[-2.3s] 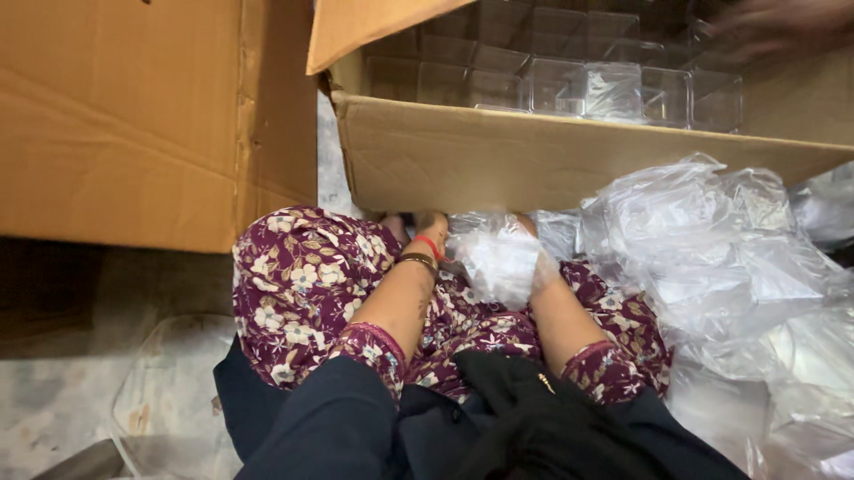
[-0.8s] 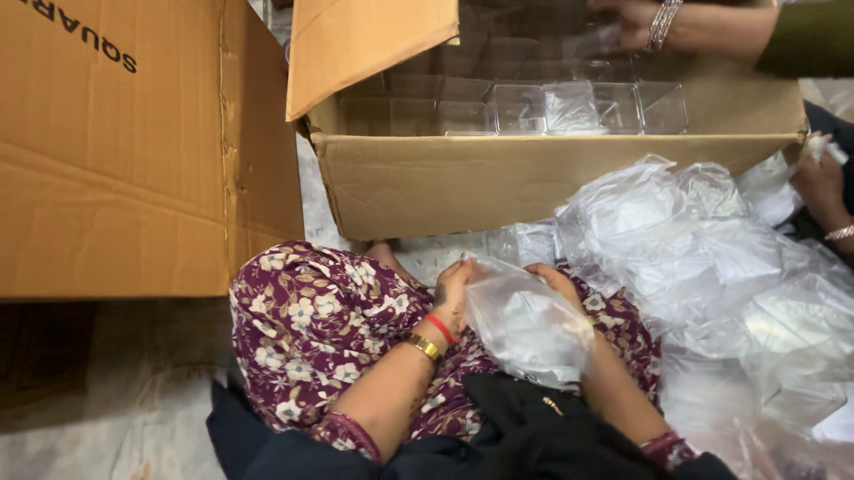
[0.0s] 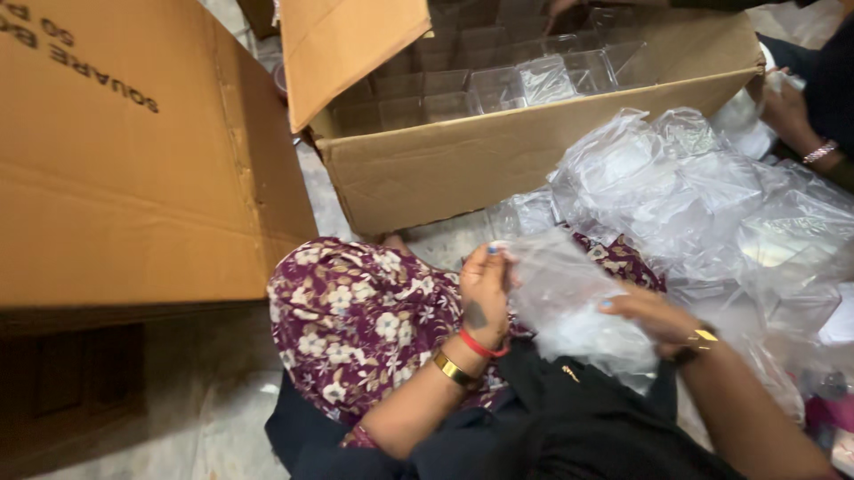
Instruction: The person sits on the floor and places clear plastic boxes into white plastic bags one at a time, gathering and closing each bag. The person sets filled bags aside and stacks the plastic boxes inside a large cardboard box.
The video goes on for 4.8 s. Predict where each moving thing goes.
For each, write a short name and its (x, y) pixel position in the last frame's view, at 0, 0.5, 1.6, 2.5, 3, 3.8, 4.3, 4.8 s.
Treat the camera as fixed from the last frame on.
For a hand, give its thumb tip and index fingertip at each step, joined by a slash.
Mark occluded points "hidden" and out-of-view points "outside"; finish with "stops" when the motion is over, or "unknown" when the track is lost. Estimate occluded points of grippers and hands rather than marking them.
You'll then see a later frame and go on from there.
open cardboard box: (520, 107) (520, 107) (520, 107) (520, 107) (531, 20) (524, 75) stops
translucent plastic bag: hidden hidden hidden (496, 274) (482, 284) (474, 301) stops
clear plastic box: hidden hidden hidden hidden (513, 113) (513, 113) (513, 113) (523, 130)
left hand: (498, 249)/(505, 251) (513, 238)/(501, 208) (474, 278)/(462, 272) (459, 135)/(447, 134) (321, 87)/(257, 40) (475, 151)/(464, 141) (495, 125)/(477, 146) (516, 127)/(512, 142)
right hand: (602, 307)/(590, 299) (737, 352)/(744, 311) (646, 321)/(631, 297) (462, 229)/(444, 222) (456, 242)/(448, 244) (461, 265)/(451, 263) stops

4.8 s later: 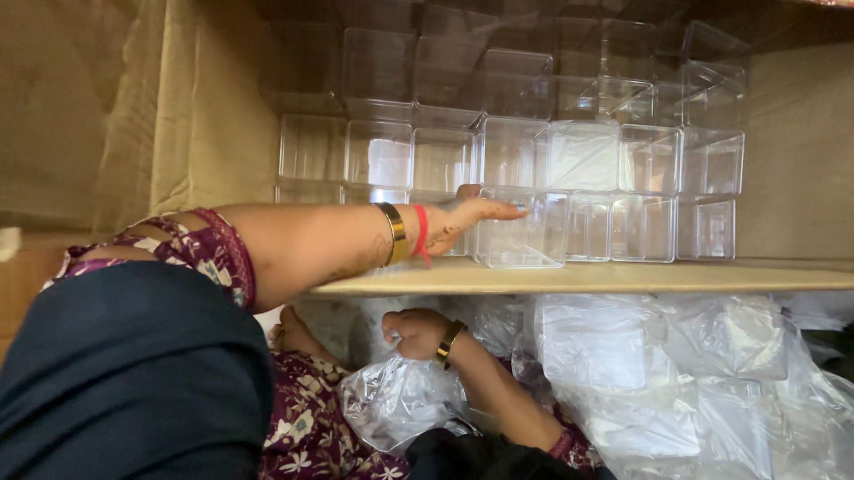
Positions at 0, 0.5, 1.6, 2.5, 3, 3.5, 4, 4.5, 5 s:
translucent plastic bag: (402, 400) (409, 387) (453, 374) (450, 387) (446, 377) (460, 379) (469, 382) (463, 384) (459, 384)
clear plastic box: (520, 229) (513, 216) (400, 333) (398, 353) stops
clear plastic box: (514, 152) (514, 152) (514, 152) (506, 160) (676, 251) (408, 329) (403, 353) stops
left hand: (516, 214)/(513, 210) (541, 158)/(525, 168) (390, 308)/(394, 288) (495, 189)/(516, 130) (602, 287)/(593, 135) (394, 329)/(378, 303) (435, 309)/(421, 267) (390, 80)/(384, 42) (401, 125)/(389, 59)
right hand: (404, 344)/(392, 337) (406, 332)/(392, 329) (456, 305)/(430, 289) (446, 308)/(428, 301) (439, 309)/(422, 294) (453, 302)/(432, 295) (469, 309)/(451, 308) (460, 312)/(442, 311) (461, 309)/(440, 308)

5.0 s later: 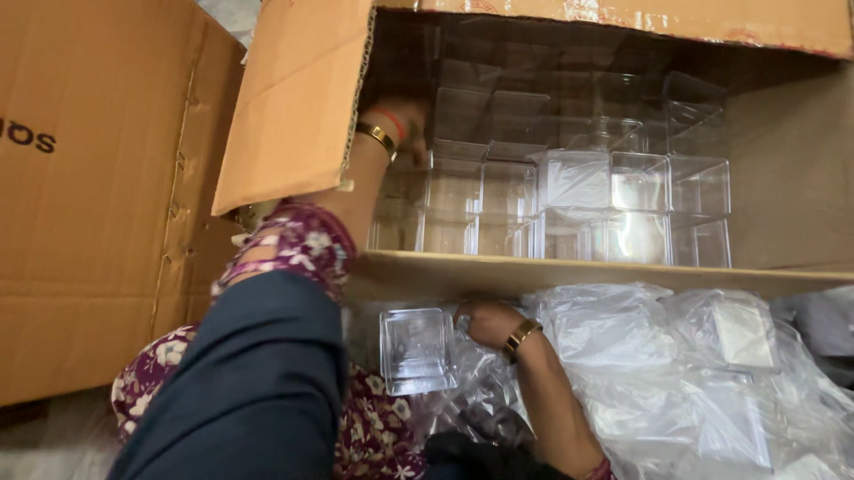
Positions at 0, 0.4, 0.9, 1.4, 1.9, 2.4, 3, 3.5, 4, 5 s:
translucent plastic bag: (474, 397) (492, 402) (474, 388) (469, 390) (474, 390) (467, 391) (471, 403) (476, 415) (488, 397) outside
clear plastic box: (407, 147) (467, 377) (422, 360) (422, 360) (422, 360) (422, 360) (422, 360) hidden hidden hidden
clear plastic box: hidden hidden hidden (456, 111) (455, 177) (429, 339) (433, 350) stops
clear plastic box: hidden hidden hidden hidden hidden hidden hidden (368, 148) (460, 363) (379, 464)
left hand: (425, 153)/(417, 102) (442, 432)/(474, 308) (481, 358)/(476, 271) (481, 95)/(469, 82) (454, 179)/(450, 121) (409, 405)/(433, 317) (416, 95)/(391, 57) (424, 110)/(400, 59) (444, 441)/(470, 352) outside
right hand: (477, 324)/(456, 323) (459, 311)/(456, 312) (469, 308)/(453, 301) (470, 322)/(450, 317) (467, 317)/(450, 315) (447, 309)/(442, 309) (454, 309)/(447, 310) (453, 312)/(442, 306) (505, 321)/(502, 294) outside

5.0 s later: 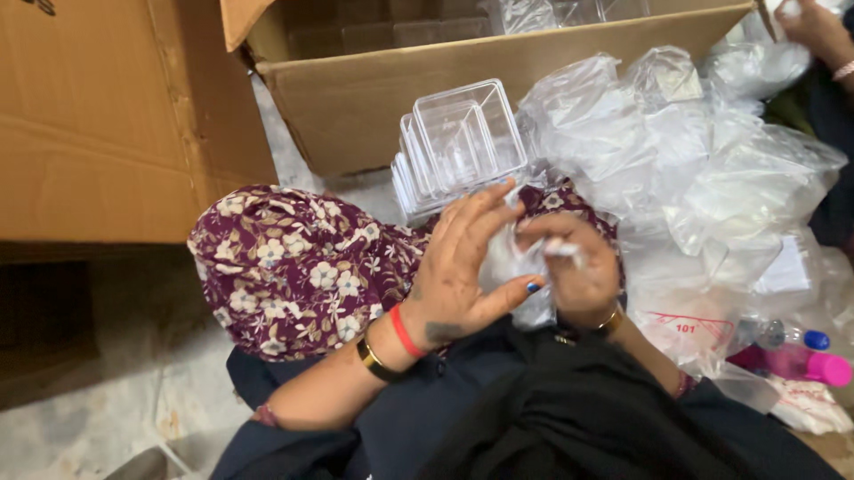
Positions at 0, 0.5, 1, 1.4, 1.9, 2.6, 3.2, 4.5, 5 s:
translucent plastic bag: (518, 273) (506, 252) (478, 278) (487, 275) (490, 270) (506, 197) (483, 158) (676, 163) (676, 163)
left hand: (530, 285)/(507, 208) (486, 335)/(469, 305) (468, 241)/(461, 237) (445, 227)/(446, 224) (451, 221)/(459, 230) (413, 116)/(405, 108) (412, 123)/(416, 103) (492, 474)/(626, 388) unknown
right hand: (551, 243)/(536, 225) (600, 188)/(581, 197) (511, 235)/(508, 247) (517, 229)/(506, 220) (565, 219)/(529, 236) (504, 95)/(495, 67) (485, 111)/(476, 102) (667, 226)/(662, 195) (658, 229)/(675, 198)

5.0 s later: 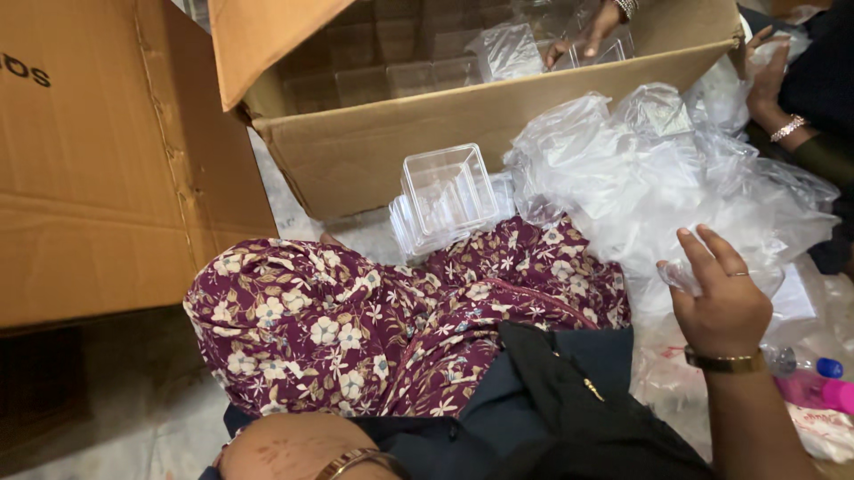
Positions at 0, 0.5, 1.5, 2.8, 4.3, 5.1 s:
translucent plastic bag: (681, 277) (628, 299) (544, 304) (504, 309) (503, 318) (510, 270)
right hand: (664, 266)/(679, 235) (617, 283)/(608, 254) (613, 243)/(532, 260) (517, 281)/(505, 283) (517, 329)/(505, 329) (558, 238)/(513, 231)

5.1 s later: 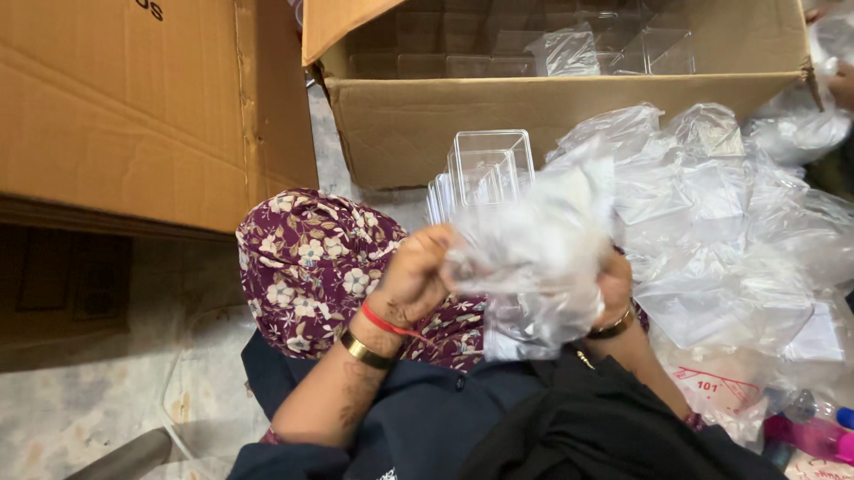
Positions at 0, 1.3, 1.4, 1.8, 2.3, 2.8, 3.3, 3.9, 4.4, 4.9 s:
clear plastic box: (494, 168) (498, 181) (493, 213) (504, 318) hidden hidden hidden hidden hidden hidden
translucent plastic bag: (534, 260) (496, 191) (492, 211) (498, 299) (716, 236) (716, 236) hidden hidden hidden hidden
translucent plastic bag: hidden hidden hidden hidden hidden (615, 266) (573, 298) (525, 237) (509, 288) (497, 293)
left hand: (457, 239)/(471, 231) (445, 164)/(446, 141) (445, 166)/(447, 152) (452, 221)/(452, 221) (423, 238)/(419, 221) (503, 270)/(499, 232) (516, 284)/(511, 236) (472, 285)/(480, 278) (492, 272)/(485, 231) (486, 249)/(488, 250)
right hand: (587, 235)/(543, 223) (521, 179)/(526, 162) (527, 192)/(529, 170) (552, 291)/(563, 237) (721, 247)/(790, 211) (619, 223)/(624, 209) (590, 249)/(571, 241) (562, 237)/(582, 200) (541, 260)/(539, 247) (534, 254)/(523, 246)

